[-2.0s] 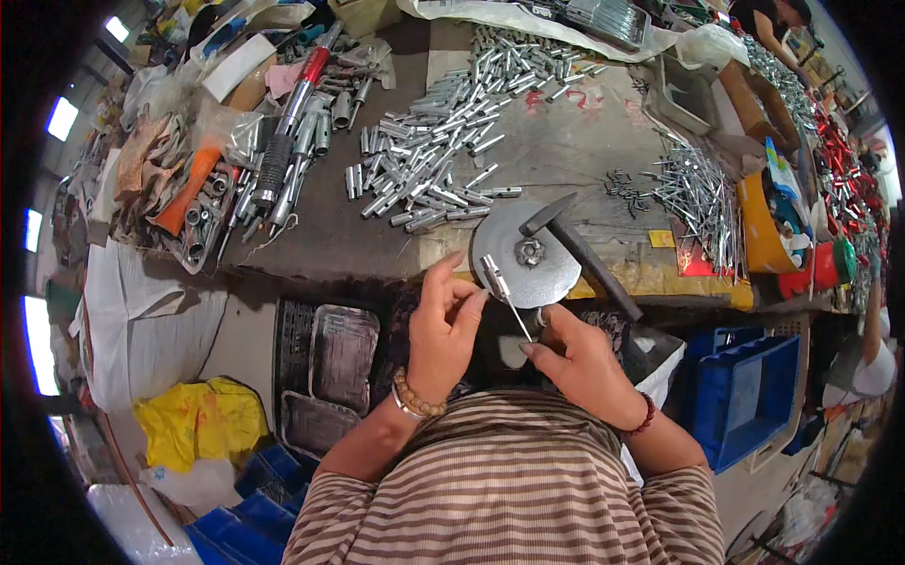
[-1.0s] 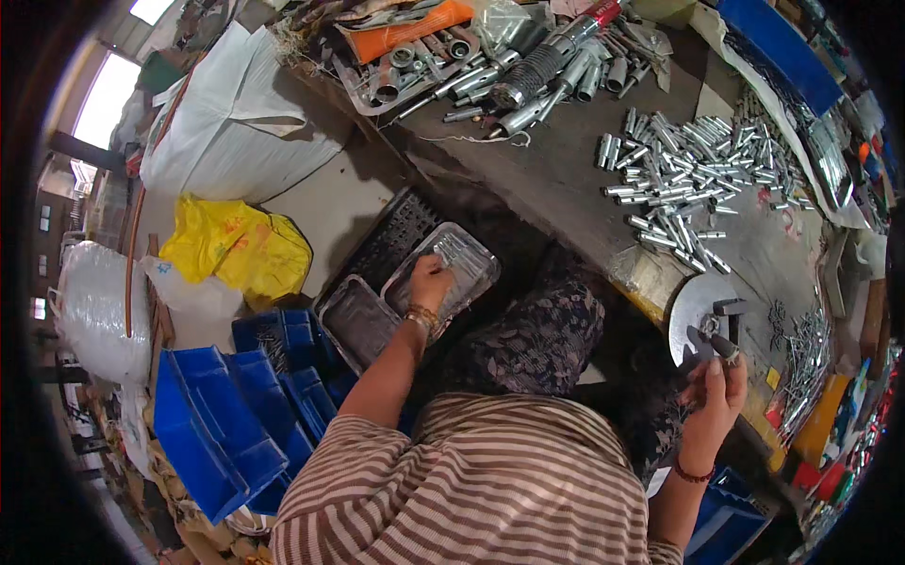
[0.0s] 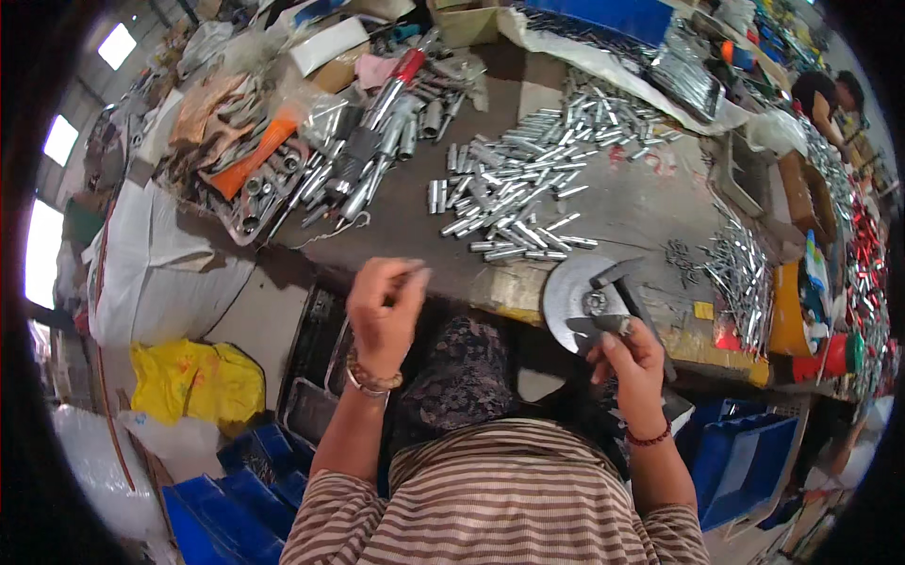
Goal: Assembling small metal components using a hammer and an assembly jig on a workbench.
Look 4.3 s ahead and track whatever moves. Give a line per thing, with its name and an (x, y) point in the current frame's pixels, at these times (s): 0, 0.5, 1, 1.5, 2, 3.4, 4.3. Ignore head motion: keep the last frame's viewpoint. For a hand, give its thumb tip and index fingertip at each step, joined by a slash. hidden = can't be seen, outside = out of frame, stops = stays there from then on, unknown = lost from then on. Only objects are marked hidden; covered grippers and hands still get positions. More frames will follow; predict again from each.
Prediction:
silver tubular socket: hidden hidden (589, 296) hidden hidden (564, 315) (551, 320)
left hand: (421, 274)/(412, 265) (533, 258)/(537, 247) (581, 305)/(577, 288) (589, 294)/(584, 282) (590, 295)/(582, 285) (552, 320)/(555, 308) (537, 321)/(547, 311)
right hand: (605, 336)/(599, 332) (614, 373)/(626, 371) (726, 295)/(729, 289) (722, 299)/(727, 288) (638, 303)/(652, 272) (613, 340)/(613, 334) (656, 311)/(662, 307)

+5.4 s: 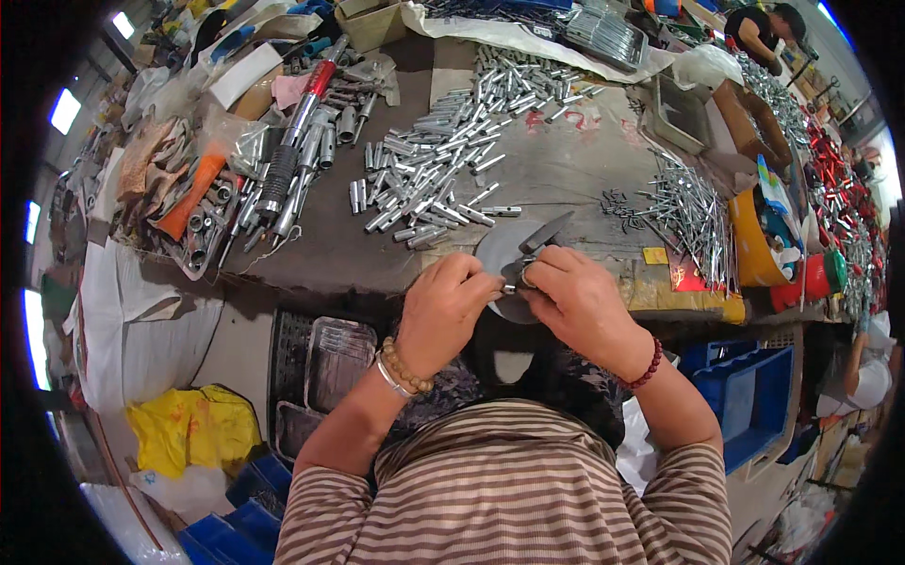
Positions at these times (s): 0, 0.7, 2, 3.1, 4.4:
silver tubular socket: (505, 288) (503, 289) (493, 292) (339, 367) hidden
thin steel rod: hidden (525, 290) (522, 317) hidden hidden
left hand: (493, 295)/(494, 284) (489, 293)/(490, 282) (487, 296)/(492, 262) (345, 363)/(331, 358) (417, 248)/(413, 237)
right hand: (529, 298)/(530, 283) (546, 289)/(545, 273) (548, 341)/(561, 327) (563, 294)/(555, 286) (534, 331)/(537, 332)

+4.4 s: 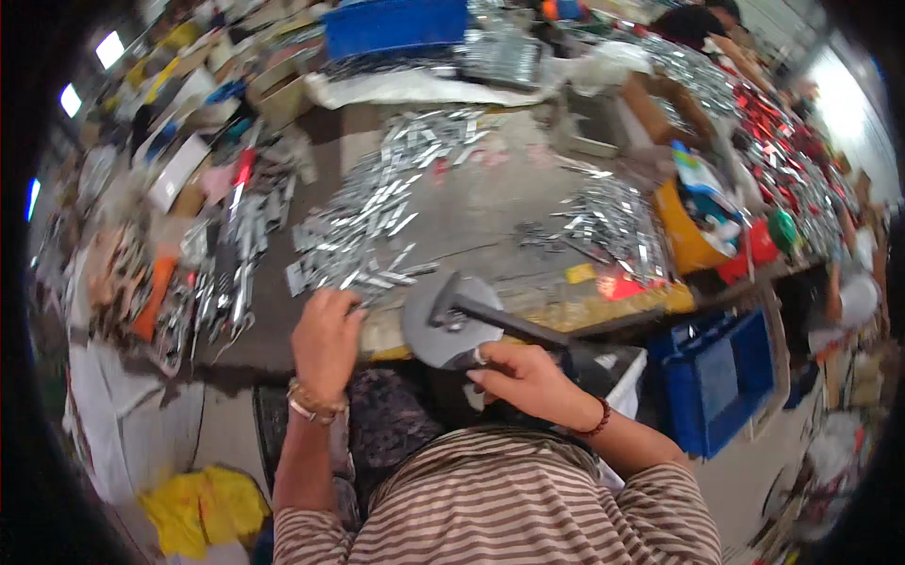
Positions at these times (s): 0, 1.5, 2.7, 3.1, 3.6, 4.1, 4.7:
dark-handled hammer: (495, 316) (495, 316) (495, 316) (495, 316) (495, 316) (495, 316) (499, 341)
thin steel rod: hidden (465, 338) (476, 339) (481, 336) hidden hidden (483, 334)
left hand: (358, 314)/(353, 305) (430, 349)/(428, 334) (423, 349)/(426, 338) (427, 346)/(433, 333) stops
right hand: (476, 371)/(481, 370) (495, 343)/(494, 338) (596, 249)/(596, 247) (541, 281)/(548, 270) (462, 340)/(459, 327) (472, 345)/(462, 329) (525, 351)/(518, 345)

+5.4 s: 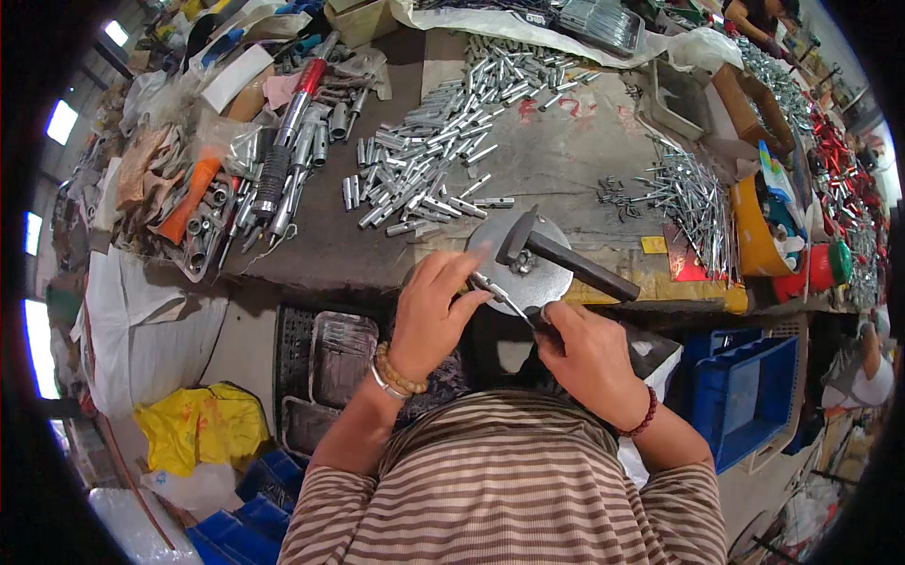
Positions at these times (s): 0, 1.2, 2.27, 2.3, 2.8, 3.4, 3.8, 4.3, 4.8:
silver tubular socket: hidden hidden (395, 231) (395, 231) (391, 220) (488, 267) (485, 279) (491, 280) (489, 287)
thin steel rod: hidden hidden hidden hidden hidden (555, 264) (525, 284) (526, 284) (515, 288)
left hand: (483, 292)/(485, 258) (350, 367)/(346, 361) (385, 242)/(376, 232) (393, 238)/(383, 226) (396, 230)/(396, 207) (489, 279)/(486, 260) (481, 289)/(483, 271) (480, 288)/(481, 274) (477, 295)/(480, 284)
right hand: (542, 334)/(552, 322) (572, 284)/(565, 272) (553, 308)/(549, 304) (549, 312)/(546, 306) (668, 229)/(674, 226) (583, 265)/(590, 249) (557, 295)/(562, 289) (556, 291)/(555, 284) (550, 296)/(545, 293)

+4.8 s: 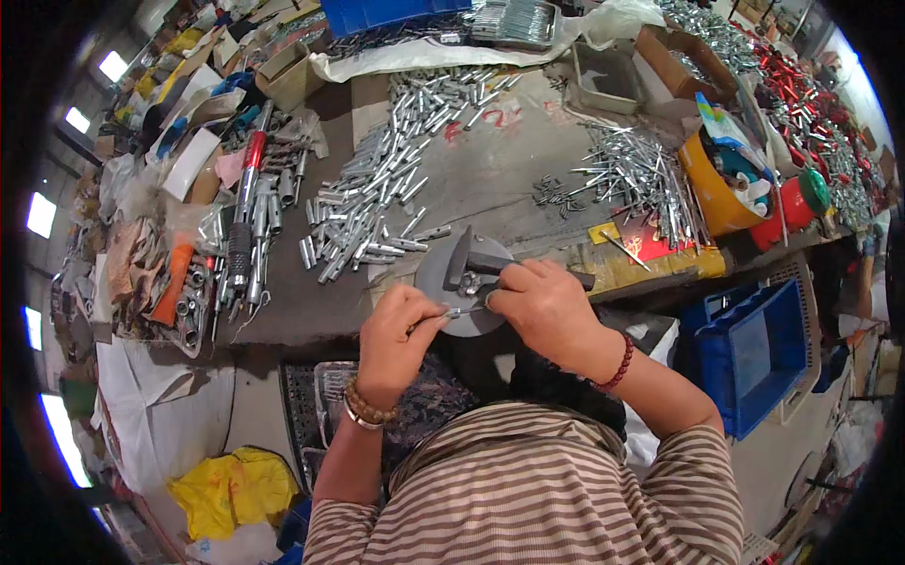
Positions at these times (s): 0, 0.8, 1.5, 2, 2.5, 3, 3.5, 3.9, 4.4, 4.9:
dark-handled hammer: (499, 264) (499, 264) (499, 264) (499, 264) (518, 272) (525, 287) (513, 273) stops
thin steel rod: (472, 309) (494, 306) hidden hidden (496, 303) (492, 301) (493, 299) (483, 335) (457, 355) hidden
left hand: (439, 323)/(439, 313) (443, 322)/(441, 312) (445, 319)/(442, 313) (431, 316)/(432, 309) (448, 316)/(440, 309) (446, 317)/(438, 308) (446, 316)/(438, 309) (440, 316)/(436, 296) (439, 343)/(418, 310) (356, 408)/(343, 406)
right hand: (507, 310)/(500, 308) (567, 227)/(575, 219) (476, 315)/(471, 304) (468, 316)/(463, 309) (542, 297)/(532, 275) (544, 323)/(527, 307) (536, 302)/(522, 279) (510, 355)/(513, 336) (473, 387)/(478, 373) (524, 293)/(513, 287)

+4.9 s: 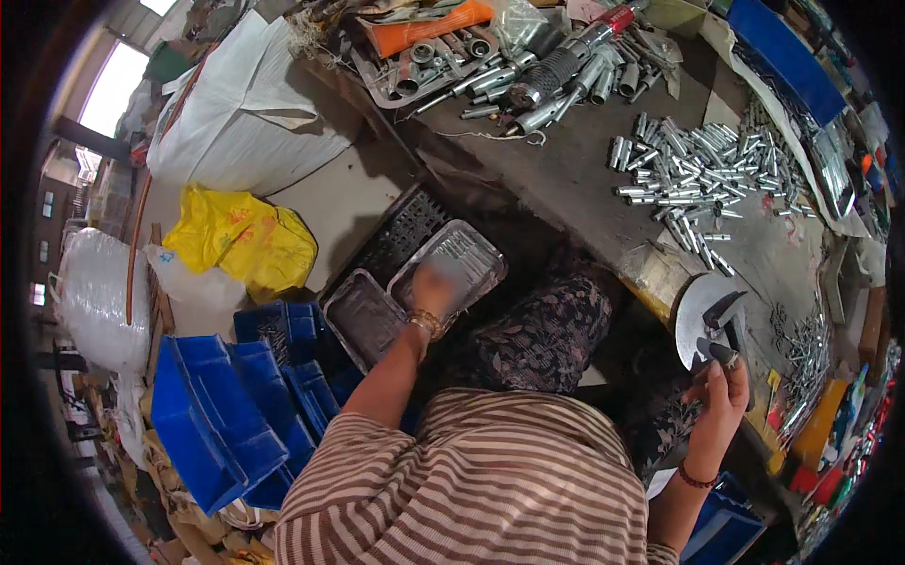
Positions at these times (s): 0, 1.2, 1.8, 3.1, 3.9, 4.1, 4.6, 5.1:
silver tubular socket: hidden hidden (685, 292) (679, 327) (683, 329) (687, 333) (688, 332) hidden
thin steel rod: (769, 405) (769, 405) hidden (698, 347) (698, 356) (704, 361) hidden hidden
left hand: (446, 277)/(436, 264) (659, 221)/(665, 200) (675, 295)/(700, 289) (666, 325)/(672, 317) (670, 326)/(674, 319) (675, 328)/(680, 321) (679, 330)/(681, 322) (673, 319)/(681, 320)
right hand: (715, 366)/(711, 351) (694, 388)/(694, 373) (759, 402)/(771, 395) (701, 359)/(709, 356) (765, 361)/(773, 362) (767, 362)/(774, 362) (696, 354)/(710, 348) (699, 352)/(706, 340)

